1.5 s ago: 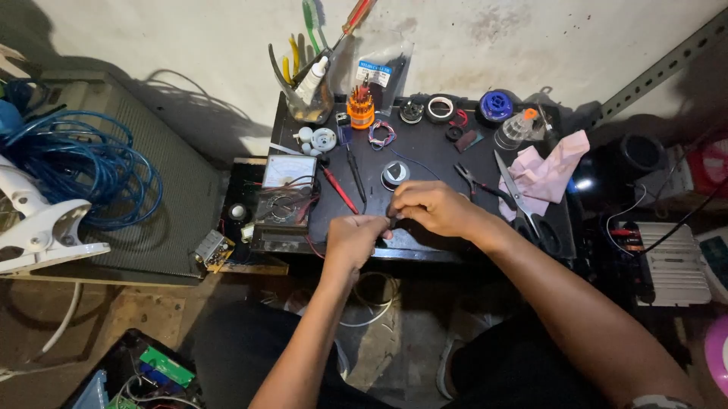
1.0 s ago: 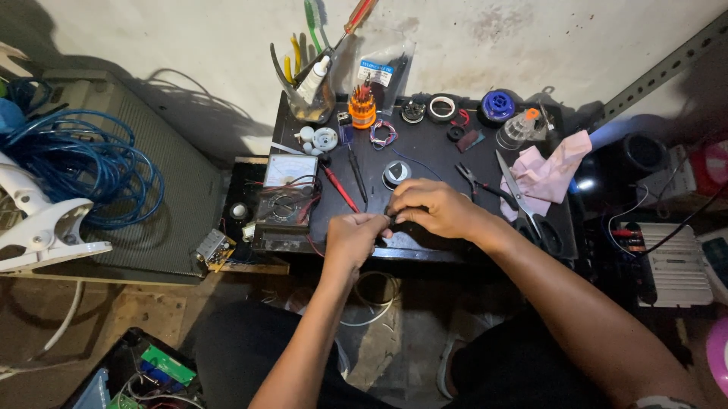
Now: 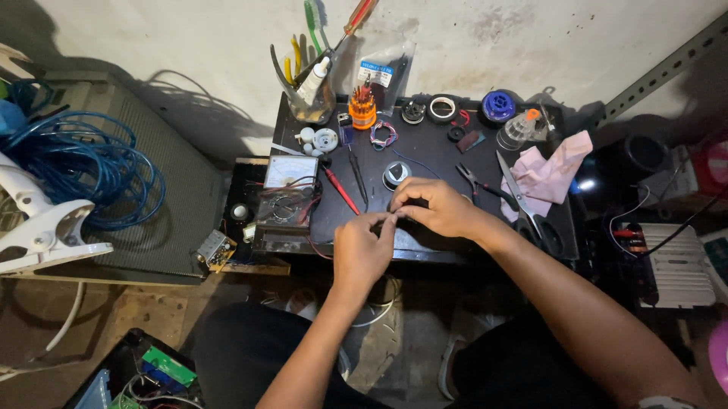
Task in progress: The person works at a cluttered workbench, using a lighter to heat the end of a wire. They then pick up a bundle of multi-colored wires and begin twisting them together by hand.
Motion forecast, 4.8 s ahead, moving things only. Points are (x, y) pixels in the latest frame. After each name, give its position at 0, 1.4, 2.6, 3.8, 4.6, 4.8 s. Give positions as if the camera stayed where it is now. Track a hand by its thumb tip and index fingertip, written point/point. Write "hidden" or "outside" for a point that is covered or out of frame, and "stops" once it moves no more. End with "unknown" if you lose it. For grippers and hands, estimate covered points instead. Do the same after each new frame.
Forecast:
thin black motor wire: (395, 215) (414, 216) stops
left hand: (392, 218)/(394, 215) (415, 221)/(407, 218) (412, 222)/(415, 222) (408, 218)/(413, 220) (407, 214)/(407, 213) (408, 218)/(408, 217)
right hand: (398, 211)/(395, 211) (415, 229)/(417, 230) (421, 227)/(418, 225) stops

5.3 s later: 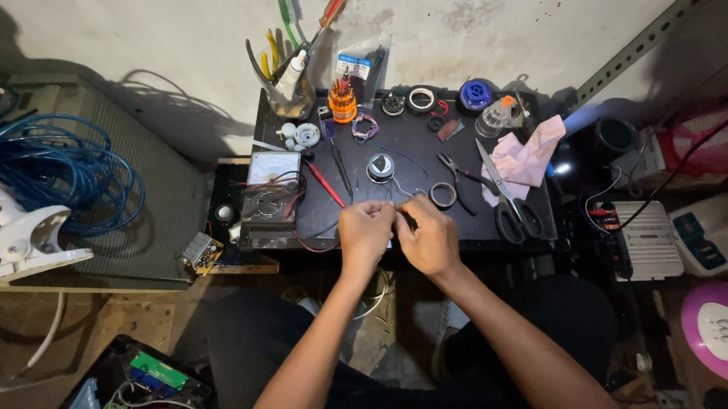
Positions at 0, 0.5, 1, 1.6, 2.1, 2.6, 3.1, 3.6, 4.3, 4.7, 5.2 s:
left hand: (391, 207)/(391, 209) (390, 205)/(398, 209) (391, 203)/(399, 209) (406, 202)/(393, 207) (391, 206)/(391, 208) (390, 201)/(397, 208) (387, 198)/(396, 201) (394, 192)/(399, 195) (398, 198)/(401, 198) (394, 188)/(405, 191) (395, 194)/(404, 198)

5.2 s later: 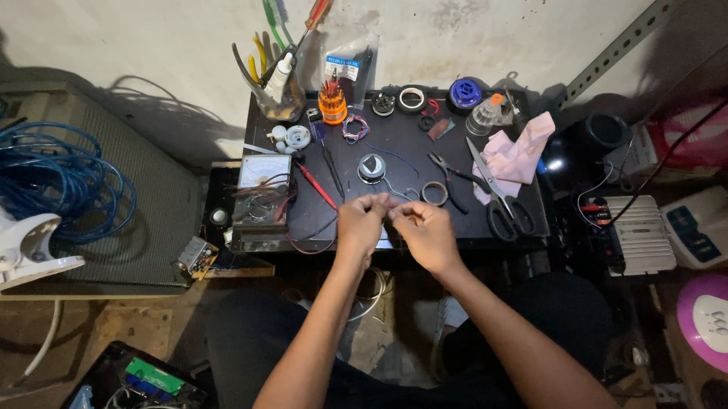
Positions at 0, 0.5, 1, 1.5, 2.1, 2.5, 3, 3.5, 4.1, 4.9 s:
purple lighter: (316, 124) (316, 124) (316, 124) (316, 124) (316, 124) (316, 124) (316, 124) (316, 124) (329, 110) hidden
thin black motor wire: (387, 208) (388, 211) (386, 210) (385, 210) (382, 209) (367, 198) (374, 196) (372, 198) (367, 199) (365, 201)
left hand: (386, 194)/(395, 198) (385, 186)/(393, 195) (389, 198)/(393, 201) (385, 198)/(395, 200) (380, 198)/(388, 204) (364, 196)/(376, 202) (375, 201)/(382, 205) (373, 206)/(378, 207) (366, 208)/(370, 208) (362, 208)/(368, 208)
right hand: (392, 216)/(388, 214) (394, 214)/(393, 214) (389, 218)/(389, 218) (386, 221)/(385, 221) (385, 220)/(387, 221) (401, 213)/(402, 211) (403, 208)/(403, 206) (357, 146)/(357, 128) (324, 109)/(327, 100) (369, 202)/(376, 203)

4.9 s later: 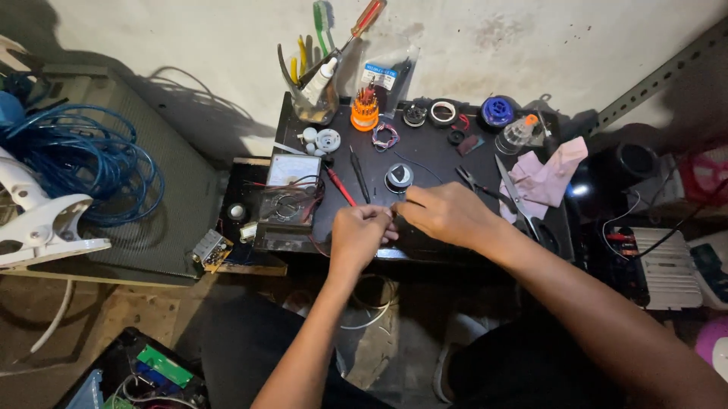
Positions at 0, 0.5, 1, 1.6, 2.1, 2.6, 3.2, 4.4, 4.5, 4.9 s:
purple lighter: hidden hidden hidden hidden hidden (436, 219) (434, 235) (424, 235) stops
left hand: (389, 215)/(394, 216) (389, 218)/(393, 218) (392, 214)/(395, 218) (397, 216)/(405, 215) (397, 221)/(402, 218) (393, 226)/(397, 222) (399, 239)/(402, 231) (397, 242)/(397, 234) stops
right hand: (399, 210)/(406, 211) (409, 204)/(402, 207) (402, 204)/(394, 202) (407, 205)/(407, 204) (405, 203)/(406, 203) (428, 214)/(417, 197) (425, 225)/(419, 215) (414, 226)/(410, 215) stops

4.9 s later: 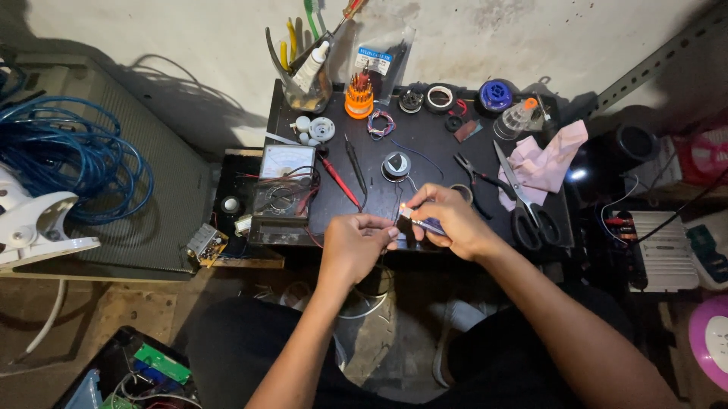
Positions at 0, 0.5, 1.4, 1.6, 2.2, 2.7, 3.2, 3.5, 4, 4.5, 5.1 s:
purple lighter: (422, 222) (432, 218) (435, 217) (437, 215) (432, 208) (456, 186) (477, 174) (483, 167) (481, 160) (482, 159) (494, 165)
thin black motor wire: (398, 209) (398, 209) (399, 210) (400, 211) (399, 212) (399, 206) (393, 199) (387, 198) (387, 196) (386, 196) (397, 195)
left hand: (396, 234)/(396, 226) (394, 234)/(394, 225) (399, 234)/(399, 227) (398, 231)/(400, 225) (402, 229)/(400, 223) (403, 223)/(399, 217) (390, 213)/(392, 214) (381, 210)/(384, 211) (378, 206)/(389, 211) (379, 206)/(390, 215) (401, 213)/(397, 198)
right hand: (414, 212)/(410, 204) (420, 203)/(414, 194) (400, 197)/(407, 211) (404, 203)/(410, 210) (403, 214)/(404, 213) (434, 184)/(435, 184) (457, 171)/(455, 171) (464, 163)/(464, 165) (477, 166)/(481, 154) (479, 163)/(483, 148) (460, 208)/(450, 179)

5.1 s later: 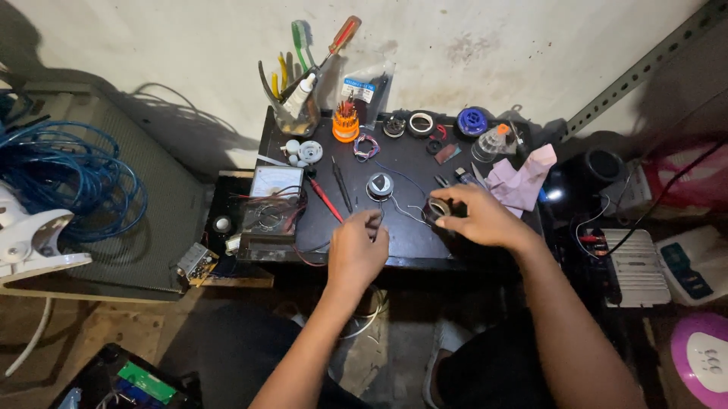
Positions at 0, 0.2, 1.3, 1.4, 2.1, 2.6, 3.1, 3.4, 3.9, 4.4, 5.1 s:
black electrical tape roll: (438, 209) (444, 192) (430, 173) (430, 173) (430, 173) (430, 173) (430, 173) (430, 173) hidden hidden hidden
thin black motor wire: (380, 214) (379, 219) hidden hidden hidden hidden (371, 239) stops
bundle of multi-colored wires: (365, 147) (365, 147) (365, 147) (365, 147) (365, 147) (365, 147) (365, 147) (365, 147) (365, 147) (365, 147) (376, 136)
left hand: (383, 229)/(379, 216) (384, 225)/(382, 208) (400, 211)/(400, 207) (400, 209)/(400, 205) (399, 198)/(402, 195) (396, 191)/(400, 181) (378, 184)/(385, 178) (355, 158)/(358, 153) (269, 137)/(273, 135) (263, 134)/(268, 130) (288, 135)/(291, 132)
right hand: (440, 226)/(430, 198) (442, 206)/(441, 178) (424, 206)/(430, 204) (426, 202)/(432, 199) (420, 225)/(421, 222) (414, 262)/(414, 251) (414, 253)/(418, 247) (409, 259)/(408, 256) (370, 164)/(367, 165) (387, 128)/(388, 128) (387, 142)/(384, 134)

